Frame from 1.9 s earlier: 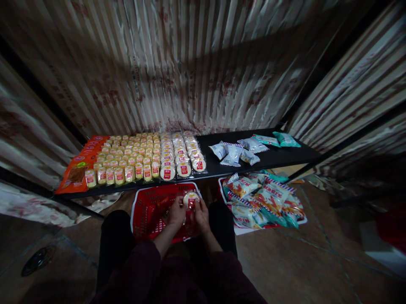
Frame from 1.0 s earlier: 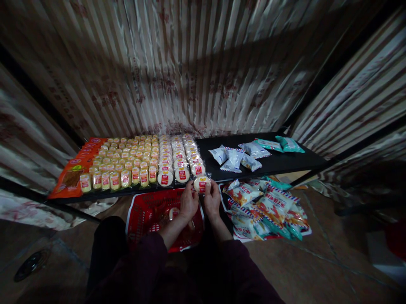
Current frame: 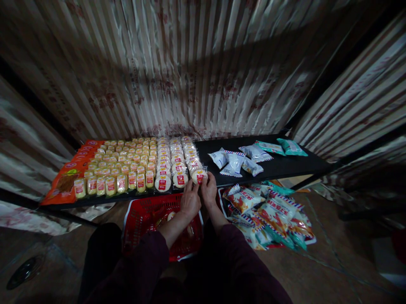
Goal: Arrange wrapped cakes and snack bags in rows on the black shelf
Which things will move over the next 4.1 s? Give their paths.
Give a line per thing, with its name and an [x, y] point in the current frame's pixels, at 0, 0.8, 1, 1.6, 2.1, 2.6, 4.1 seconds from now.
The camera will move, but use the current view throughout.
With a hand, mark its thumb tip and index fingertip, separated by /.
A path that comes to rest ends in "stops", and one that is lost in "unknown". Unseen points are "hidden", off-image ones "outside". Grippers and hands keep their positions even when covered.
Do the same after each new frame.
right hand: [206, 176]/[207, 172] [203, 176]/[207, 168] [201, 173]/[205, 167] stops

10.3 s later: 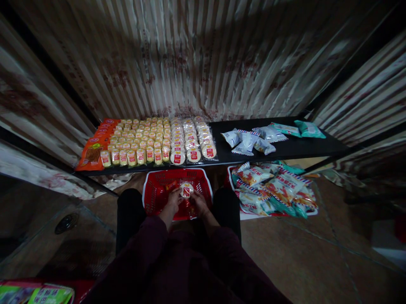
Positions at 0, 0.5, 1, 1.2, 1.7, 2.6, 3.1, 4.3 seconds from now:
round white wrapped cake with red label: [186, 190] [187, 189] [186, 187] [184, 188] [184, 190] [188, 188] [190, 188] [196, 159]
left hand: [182, 189]/[181, 188] [184, 192]/[183, 188] [189, 188]/[188, 187] [187, 189]/[186, 188] [183, 191]/[183, 189] [187, 193]/[185, 190] [188, 191]/[186, 189] [190, 169]/[191, 158]
right hand: [190, 193]/[190, 191] [191, 191]/[191, 188] [188, 193]/[188, 187] [190, 193]/[189, 188] [191, 193]/[191, 189] [189, 191]/[187, 191] [194, 189]/[192, 188] [202, 162]/[206, 154]

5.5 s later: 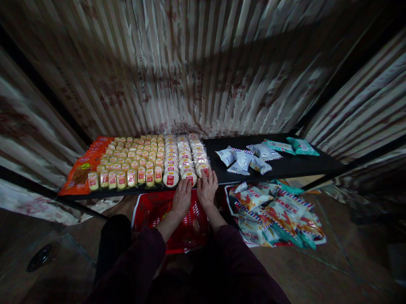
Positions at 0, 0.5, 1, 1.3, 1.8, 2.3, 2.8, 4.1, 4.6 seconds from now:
left hand: [187, 191]/[191, 182] [188, 188]/[191, 178] [190, 186]/[192, 175] [190, 185]/[191, 174] [190, 183]/[191, 172] [189, 180]/[190, 171] [189, 180]/[189, 171] [188, 191]/[189, 179] [182, 192]/[179, 179]
right hand: [200, 180]/[201, 171] [200, 174]/[201, 165] [200, 173]/[201, 164] [199, 172]/[201, 164] [197, 172]/[200, 164] [196, 170]/[199, 163] [197, 170]/[199, 162] [196, 178]/[197, 168] [196, 178]/[197, 169]

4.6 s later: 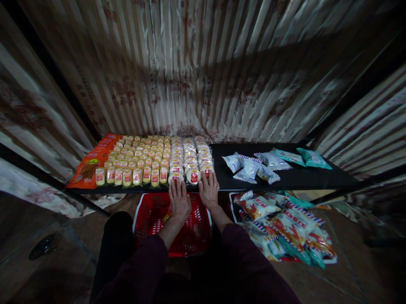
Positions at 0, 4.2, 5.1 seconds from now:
left hand: [187, 195]/[184, 182] [180, 226]/[179, 228] [174, 225]/[173, 220]
right hand: [201, 182]/[203, 173] [181, 213]/[182, 212] [186, 217]/[186, 221]

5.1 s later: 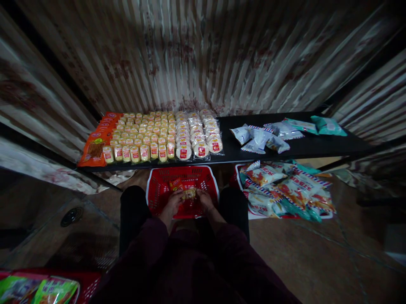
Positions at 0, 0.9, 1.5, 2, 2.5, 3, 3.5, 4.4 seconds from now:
small yellow wrapped cake: [189, 193] [191, 197] [186, 194] [183, 193] [182, 189] [166, 174] [157, 166] [153, 152]
left hand: [184, 195]/[183, 191] [191, 198]/[187, 196] [183, 195]/[179, 192] [184, 195]/[182, 192] [182, 190]/[181, 185] [163, 179]/[162, 172] [154, 169]/[152, 163] [153, 158]/[149, 148]
right hand: [196, 188]/[196, 191] [195, 194]/[196, 190] [191, 195]/[192, 192] [187, 197]/[189, 195] [183, 192]/[185, 191] [168, 180]/[168, 175] [161, 171]/[162, 166] [158, 165]/[155, 156]

